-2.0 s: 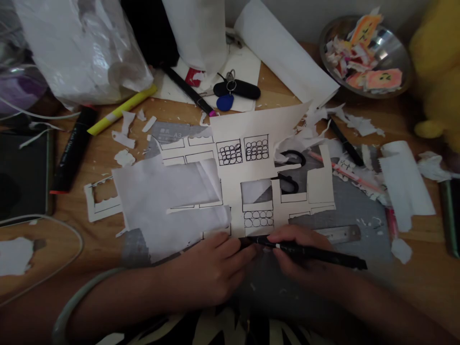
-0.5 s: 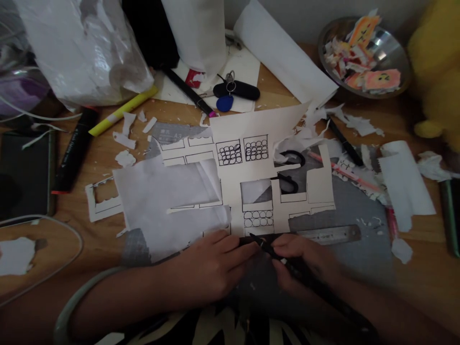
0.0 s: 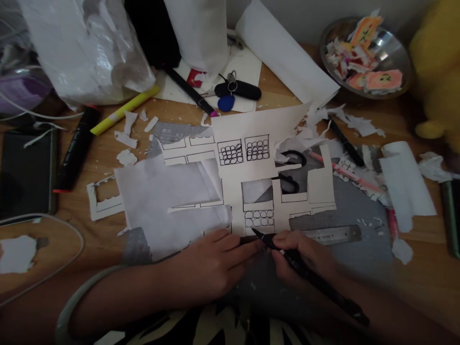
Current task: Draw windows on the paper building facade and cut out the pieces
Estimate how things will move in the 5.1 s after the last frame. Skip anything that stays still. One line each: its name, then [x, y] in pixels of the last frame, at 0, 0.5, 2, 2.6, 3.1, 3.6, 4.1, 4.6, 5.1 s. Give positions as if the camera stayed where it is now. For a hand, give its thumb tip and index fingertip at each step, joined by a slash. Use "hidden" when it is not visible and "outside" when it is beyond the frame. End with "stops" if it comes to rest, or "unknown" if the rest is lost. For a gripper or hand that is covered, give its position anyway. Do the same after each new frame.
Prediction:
black drawing pen: [310, 275] [306, 274] [318, 277] [312, 273] [319, 273] [322, 272] [317, 272] [320, 273] [328, 274]
right hand: [280, 250]/[277, 250] [276, 249]/[270, 254] [283, 251]/[279, 254] [283, 248]/[278, 249] [285, 247]/[281, 248] [287, 243]/[284, 247] [284, 245]/[282, 252] [287, 248]/[285, 256] [292, 246]/[292, 256]

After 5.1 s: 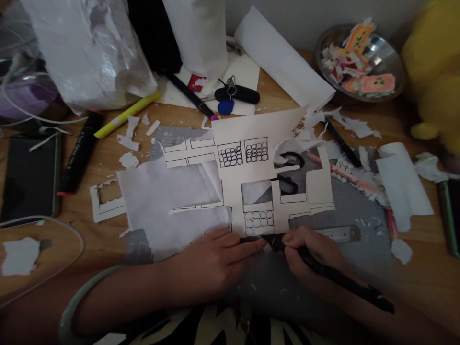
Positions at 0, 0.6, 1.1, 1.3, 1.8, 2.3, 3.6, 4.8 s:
black drawing pen: [327, 272] [325, 271] [321, 268] [337, 266] [332, 264] [329, 261] [338, 260] [339, 255]
right hand: [292, 246]/[292, 255] [288, 243]/[289, 249] [286, 245]/[286, 249] [294, 240]/[295, 248] [291, 238]/[295, 247] [291, 239]/[294, 249] [296, 235]/[299, 248] [299, 231]/[301, 245]

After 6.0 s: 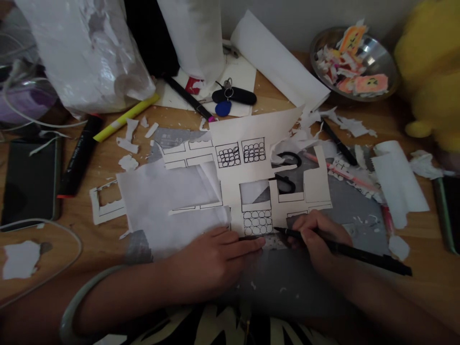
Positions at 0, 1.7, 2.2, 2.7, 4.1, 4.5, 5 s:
black drawing pen: [343, 249] [362, 213] [378, 215] [395, 217] [348, 219] [340, 221] [348, 242]
paper building facade with drawn windows: [246, 176] [246, 192] [246, 196] [249, 206] [236, 184] [246, 188] [245, 190]
plain white paper sheet: [171, 205] [171, 205] [171, 205] [171, 205] [183, 222] [182, 222] [179, 219]
left hand: [243, 267]/[258, 258] [247, 296]/[262, 284] [247, 299]/[260, 287] [238, 256]/[259, 237] [203, 165]/[206, 145] [212, 175]/[220, 149] [208, 159]/[221, 143]
right hand: [301, 228]/[302, 242] [339, 200]/[338, 208] unknown

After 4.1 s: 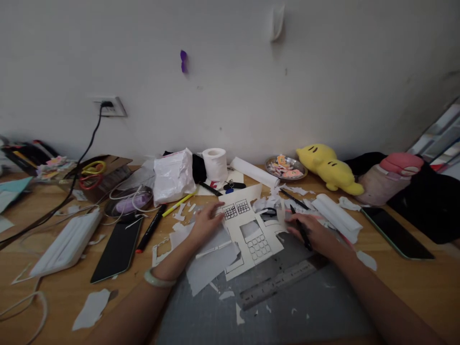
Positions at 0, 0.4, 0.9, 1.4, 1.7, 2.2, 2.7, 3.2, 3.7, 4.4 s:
black drawing pen: [301, 228] [300, 232] [307, 241] [318, 218] [339, 214] [333, 213] [315, 205] [300, 207] [298, 206] [306, 202]
left hand: [224, 214]/[224, 205] [228, 219]/[231, 207] [226, 211]/[231, 204] [223, 199]/[228, 205] [223, 202]/[216, 209] [221, 197]/[210, 206] [217, 191]/[218, 190] [214, 192]/[204, 199] stops
right hand: [290, 229]/[288, 225] [290, 242]/[285, 231] [293, 247]/[294, 242] [308, 207]/[298, 206] [310, 202]/[318, 206] [301, 206]/[311, 210] [288, 204]/[299, 209] [283, 216]/[290, 218] [281, 216]/[289, 218] [284, 202]/[286, 211]

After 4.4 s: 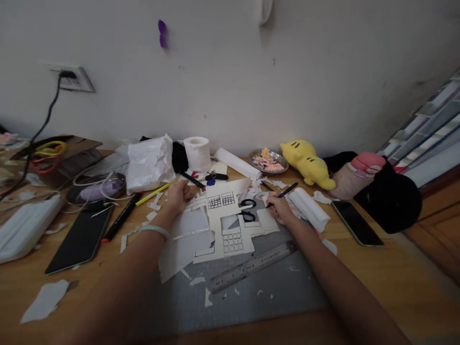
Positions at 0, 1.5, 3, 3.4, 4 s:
black drawing pen: [282, 195] hidden [293, 198] [282, 204] [278, 206]
left hand: [191, 181]/[180, 187] [184, 177]/[189, 182] [190, 178]/[190, 176] [197, 185]/[195, 186] [198, 189]/[196, 196]

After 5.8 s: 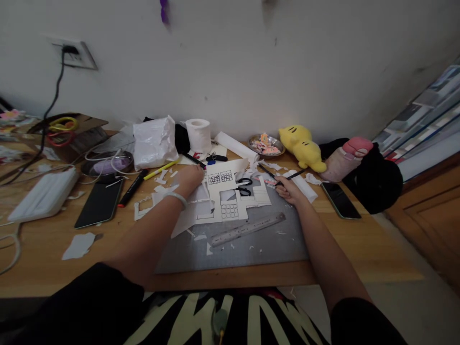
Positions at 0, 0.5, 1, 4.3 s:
black drawing pen: [289, 178] [287, 179] [283, 182] [279, 180]
right hand: [273, 177]/[269, 179] [274, 177]/[279, 184] [272, 179]/[279, 187] [260, 180]/[267, 184]

